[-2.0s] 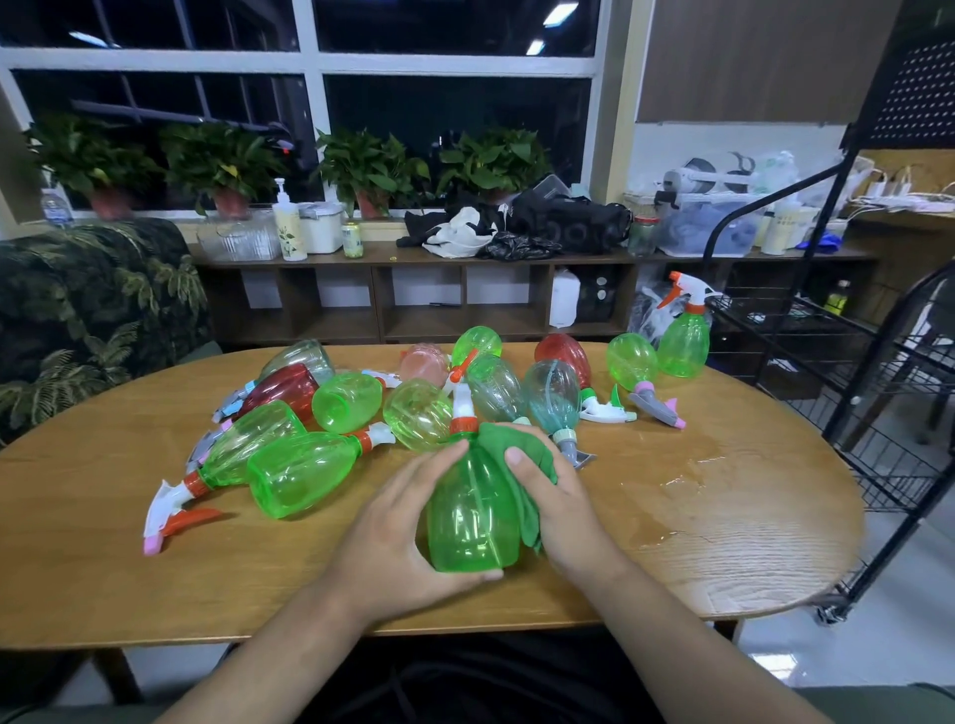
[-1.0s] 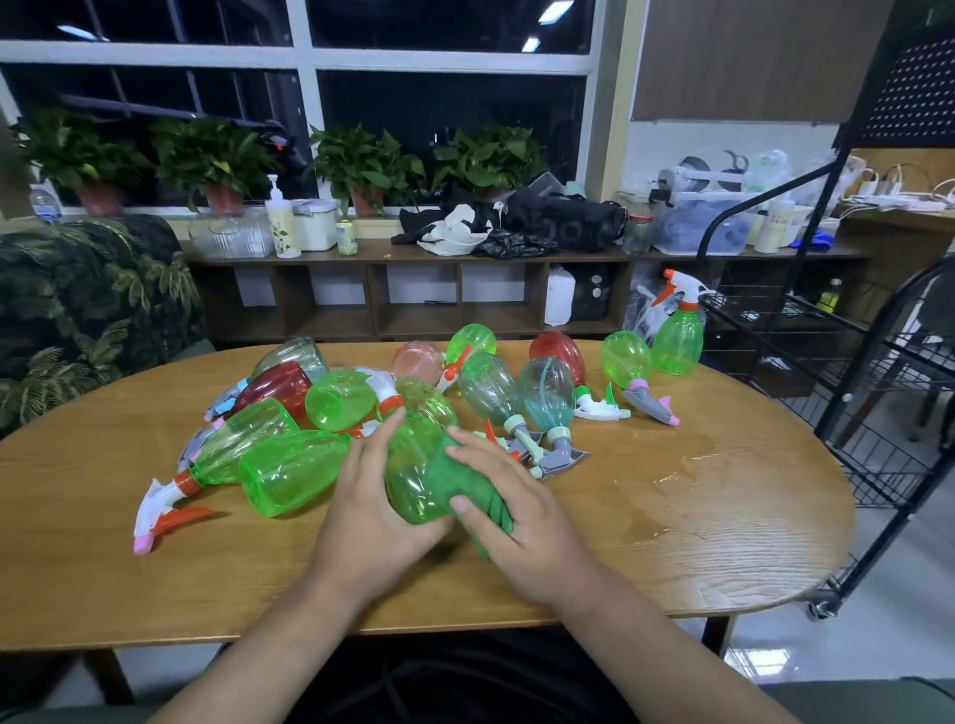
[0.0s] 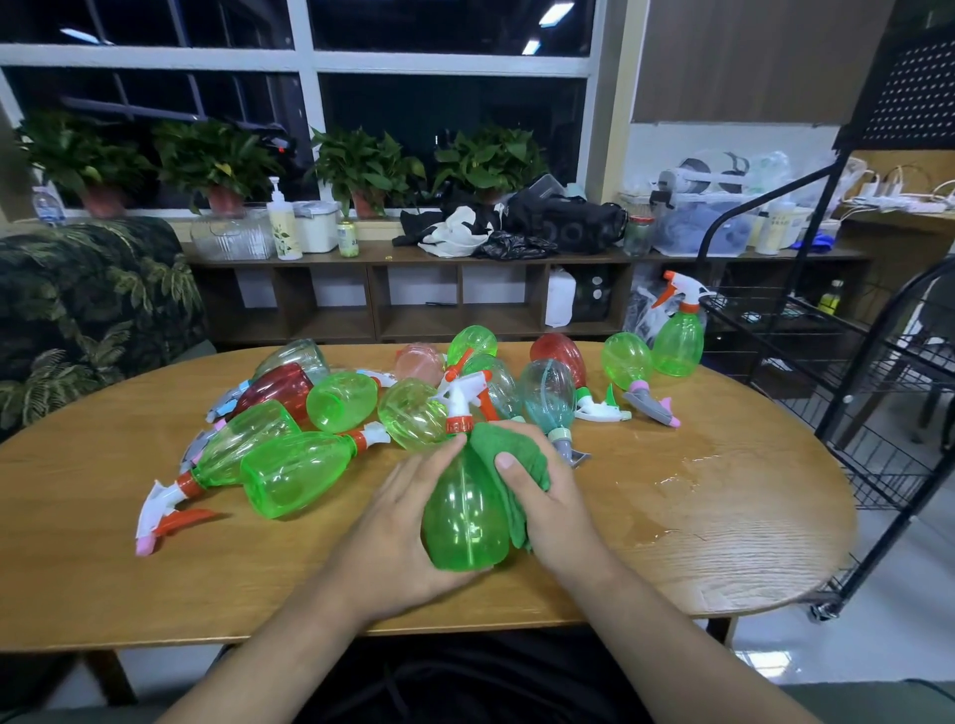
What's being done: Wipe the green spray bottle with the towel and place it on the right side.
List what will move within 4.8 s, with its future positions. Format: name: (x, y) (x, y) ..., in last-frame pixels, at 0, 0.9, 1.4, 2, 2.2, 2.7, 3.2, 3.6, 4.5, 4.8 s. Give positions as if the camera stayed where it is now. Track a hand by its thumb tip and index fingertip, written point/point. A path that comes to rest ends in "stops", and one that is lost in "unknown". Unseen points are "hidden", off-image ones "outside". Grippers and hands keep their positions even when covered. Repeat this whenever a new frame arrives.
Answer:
green spray bottle with white and orange trigger: (464, 500) (428, 474) (464, 497) (441, 480) (419, 466) (431, 476) (464, 496) (426, 470) (459, 488) (431, 455)
green towel: (509, 463) (477, 480) (511, 466) (495, 469) (473, 481) (493, 471) (512, 463) (485, 475) (514, 468) (500, 475)
left hand: (498, 565)/(464, 435) (469, 531)/(421, 420) (494, 576)/(461, 437) (481, 538)/(428, 419) (464, 514)/(405, 416) (478, 528)/(422, 420) (495, 560)/(457, 435) (466, 519)/(415, 416) (491, 560)/(450, 431) (476, 508)/(420, 408)
right hand: (499, 452)/(489, 428) (468, 490)/(462, 441) (502, 453)/(487, 436) (483, 470)/(476, 431) (464, 495)/(458, 444) (479, 465)/(470, 431) (496, 448)/(485, 424) (473, 476)/(465, 434) (502, 446)/(481, 430) (489, 455)/(481, 429)

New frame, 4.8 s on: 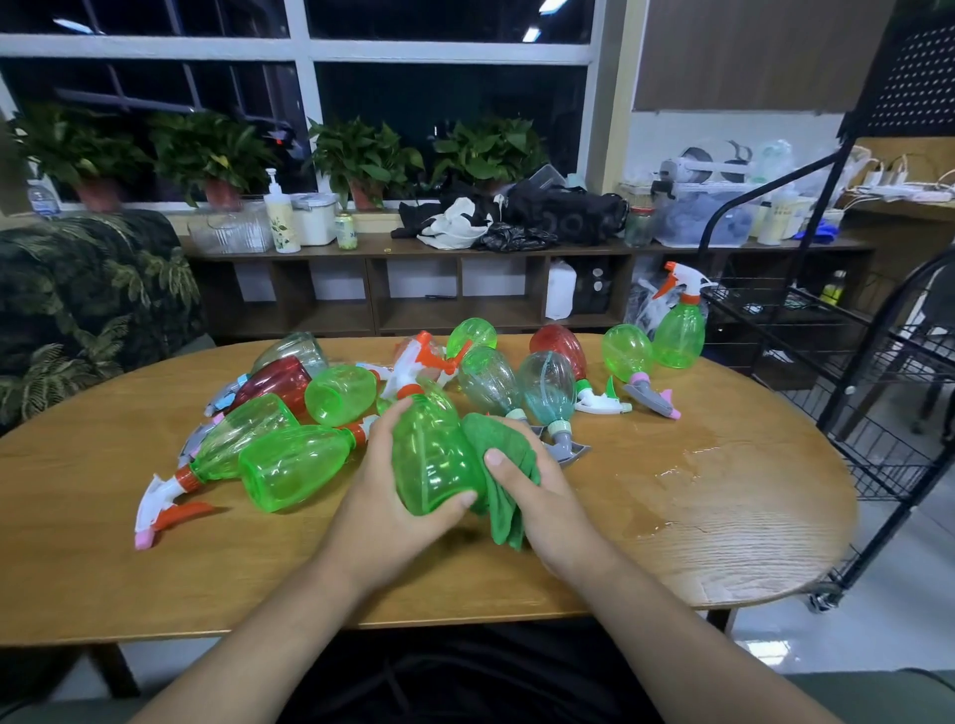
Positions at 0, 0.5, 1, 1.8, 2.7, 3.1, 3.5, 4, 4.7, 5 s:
green spray bottle with white and orange trigger: (430, 448) (449, 438) (443, 419) (458, 427) (457, 480) (455, 472) (441, 461) (442, 466) (460, 456) (450, 444)
green towel: (500, 467) (524, 455) (511, 446) (541, 433) (478, 397) (494, 383) (499, 384) (506, 384) (531, 462) (523, 462)
left hand: (476, 500)/(419, 401) (443, 419)/(434, 395) (438, 393)/(404, 392) (487, 442)/(476, 376) (490, 491)/(449, 413) (475, 487)/(441, 412) (462, 467)/(419, 397) (460, 475)/(423, 401) (471, 469)/(443, 409) (437, 435)/(426, 408)
right hand: (488, 448)/(480, 421) (511, 427)/(509, 402) (499, 448)/(504, 397) (557, 413)/(526, 403) (493, 427)/(459, 372) (504, 406)/(484, 353) (499, 409)/(487, 357) (505, 397)/(489, 349) (520, 453)/(514, 409) (518, 452)/(516, 409)

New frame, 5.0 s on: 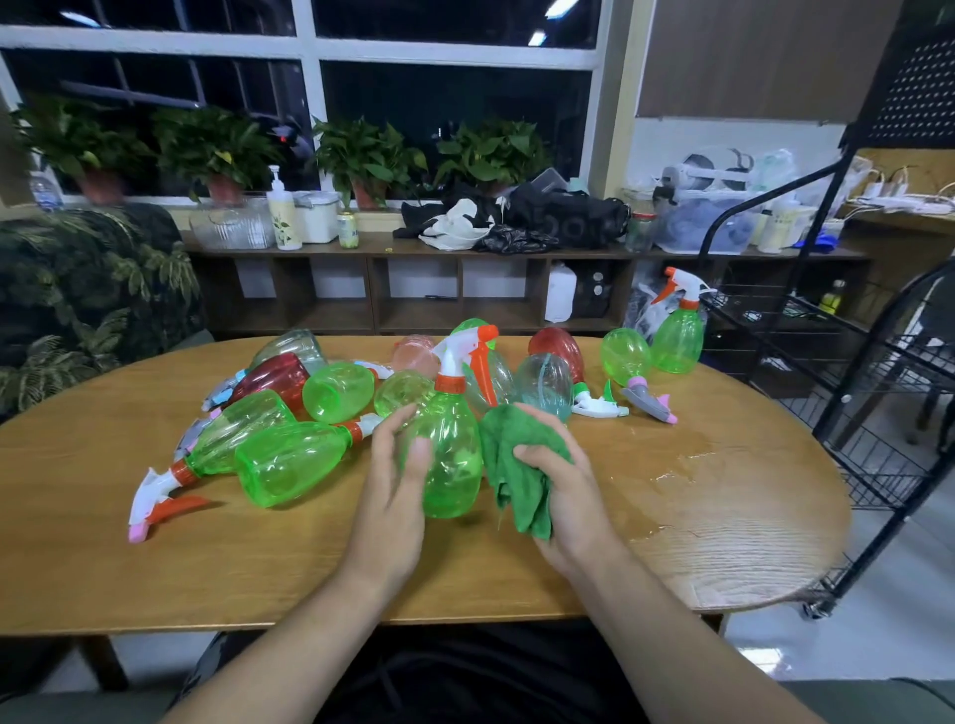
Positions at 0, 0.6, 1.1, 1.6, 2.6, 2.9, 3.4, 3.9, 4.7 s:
green spray bottle with white and orange trigger: (446, 443) (454, 449) (456, 451) (456, 461) (454, 469) (425, 448) (446, 466) (477, 427) (706, 340)
green towel: (519, 463) (520, 462) (525, 388) (473, 377) (512, 375) (537, 407) (488, 378) (545, 472) (762, 365)
left hand: (434, 434)/(423, 406) (414, 437)/(433, 410) (467, 463)/(433, 401) (453, 455)/(422, 390) (433, 461)/(444, 421) (405, 446)/(418, 407) (430, 462)/(442, 424) (480, 443)/(463, 387) (706, 354)/(684, 315)
right hand: (514, 453)/(512, 410) (510, 454)/(511, 409) (509, 395)/(518, 350) (491, 404)/(461, 356) (509, 377)/(483, 347) (533, 407)/(507, 394) (496, 400)/(465, 358) (537, 452)/(532, 407) (722, 362)/(746, 324)

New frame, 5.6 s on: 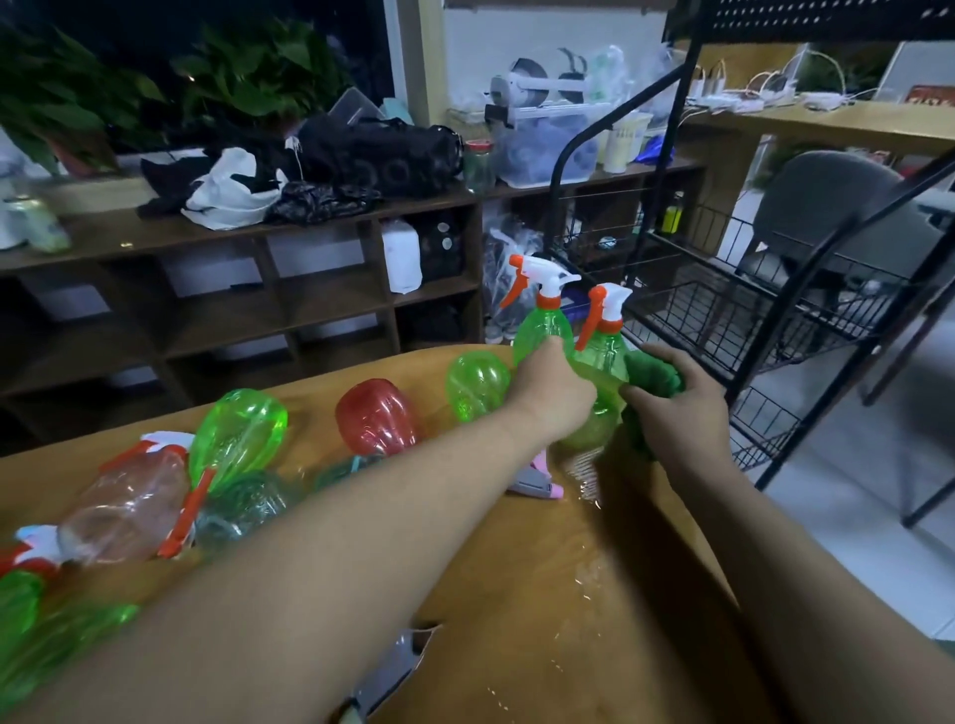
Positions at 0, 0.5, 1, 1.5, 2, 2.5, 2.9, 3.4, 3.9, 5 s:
green towel: (649, 388) (590, 451) (560, 498) outside outside outside outside outside outside outside
green spray bottle with gray and pink trigger: (482, 390) (486, 407) (433, 382) (169, 674) outside outside outside outside outside outside
left hand: (574, 387)/(559, 337) (444, 385)/(520, 368) (390, 398)/(438, 336) outside/(63, 702) outside outside outside outside outside outside
right hand: (619, 388)/(636, 343) (569, 431)/(584, 384) (559, 481)/(555, 434) outside outside outside outside outside outside outside

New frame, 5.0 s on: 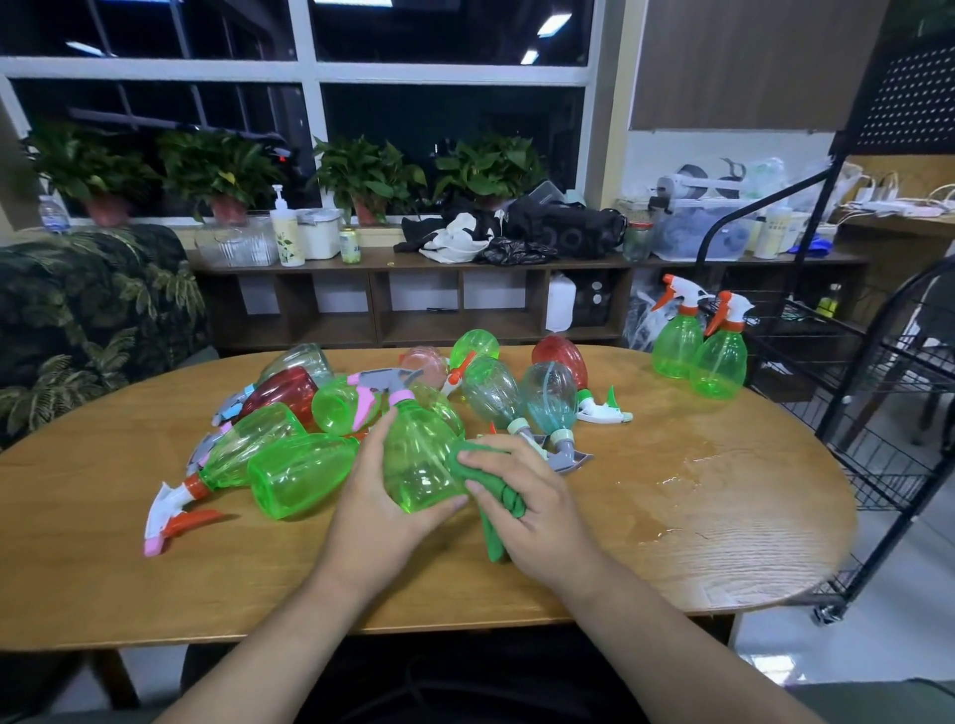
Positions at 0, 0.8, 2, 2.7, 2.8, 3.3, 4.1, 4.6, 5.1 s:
green towel: (486, 484) (529, 470) (506, 469) (516, 471) (509, 470) (473, 498) (534, 471) (502, 479) (494, 488)
green spray bottle with gray and pink trigger: (419, 451) (477, 491) (457, 481) (464, 486) (452, 480) (421, 460) (481, 499) (450, 480) (435, 471)
left hand: (470, 508)/(407, 406) (505, 579)/(476, 436) (492, 539)/(450, 429) (502, 548)/(457, 426) (495, 536)/(445, 421) (471, 508)/(413, 411) (506, 578)/(476, 440) (490, 537)/(440, 425) (477, 524)/(429, 419)
right hand: (475, 478)/(464, 452) (515, 441)/(506, 423) (495, 466)/(495, 428) (499, 453)/(497, 428) (494, 462)/(489, 434) (464, 496)/(453, 467) (512, 444)/(500, 430) (486, 467)/(480, 439) (475, 485)/(475, 450)

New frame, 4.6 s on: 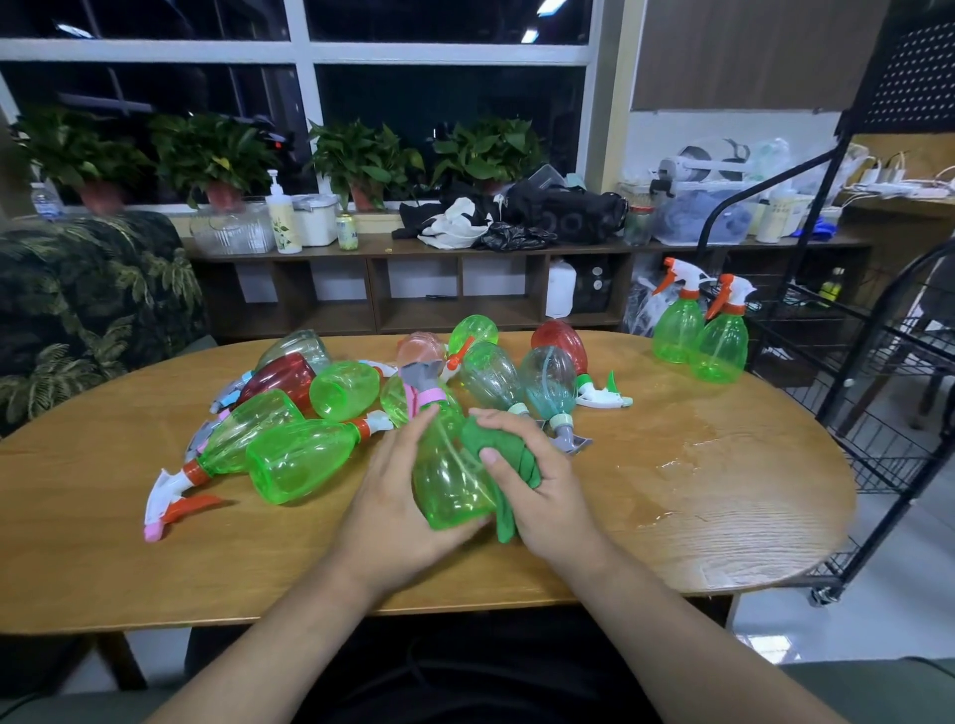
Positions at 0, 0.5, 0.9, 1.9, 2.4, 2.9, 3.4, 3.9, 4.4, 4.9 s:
green towel: (501, 463) (493, 471) (526, 462) (491, 471) (533, 461) (513, 457) (488, 481) (528, 460) (500, 464) (496, 468)
green spray bottle with gray and pink trigger: (449, 464) (434, 456) (477, 484) (426, 448) (482, 483) (462, 474) (429, 451) (480, 481) (448, 462) (446, 462)
left hand: (489, 520)/(439, 410) (476, 508)/(428, 403) (505, 555)/(472, 426) (484, 497)/(418, 407) (506, 562)/(473, 427) (504, 535)/(458, 416) (474, 495)/(419, 404) (505, 558)/(472, 421) (486, 520)/(437, 406) (480, 515)/(438, 410)
right hand: (485, 451)/(479, 423) (474, 469)/(474, 434) (504, 426)/(490, 420) (474, 468)/(468, 430) (518, 424)/(500, 420) (496, 441)/(488, 419) (470, 475)/(466, 436) (512, 427)/(494, 422) (483, 456)/(477, 421) (479, 458)/(473, 424)

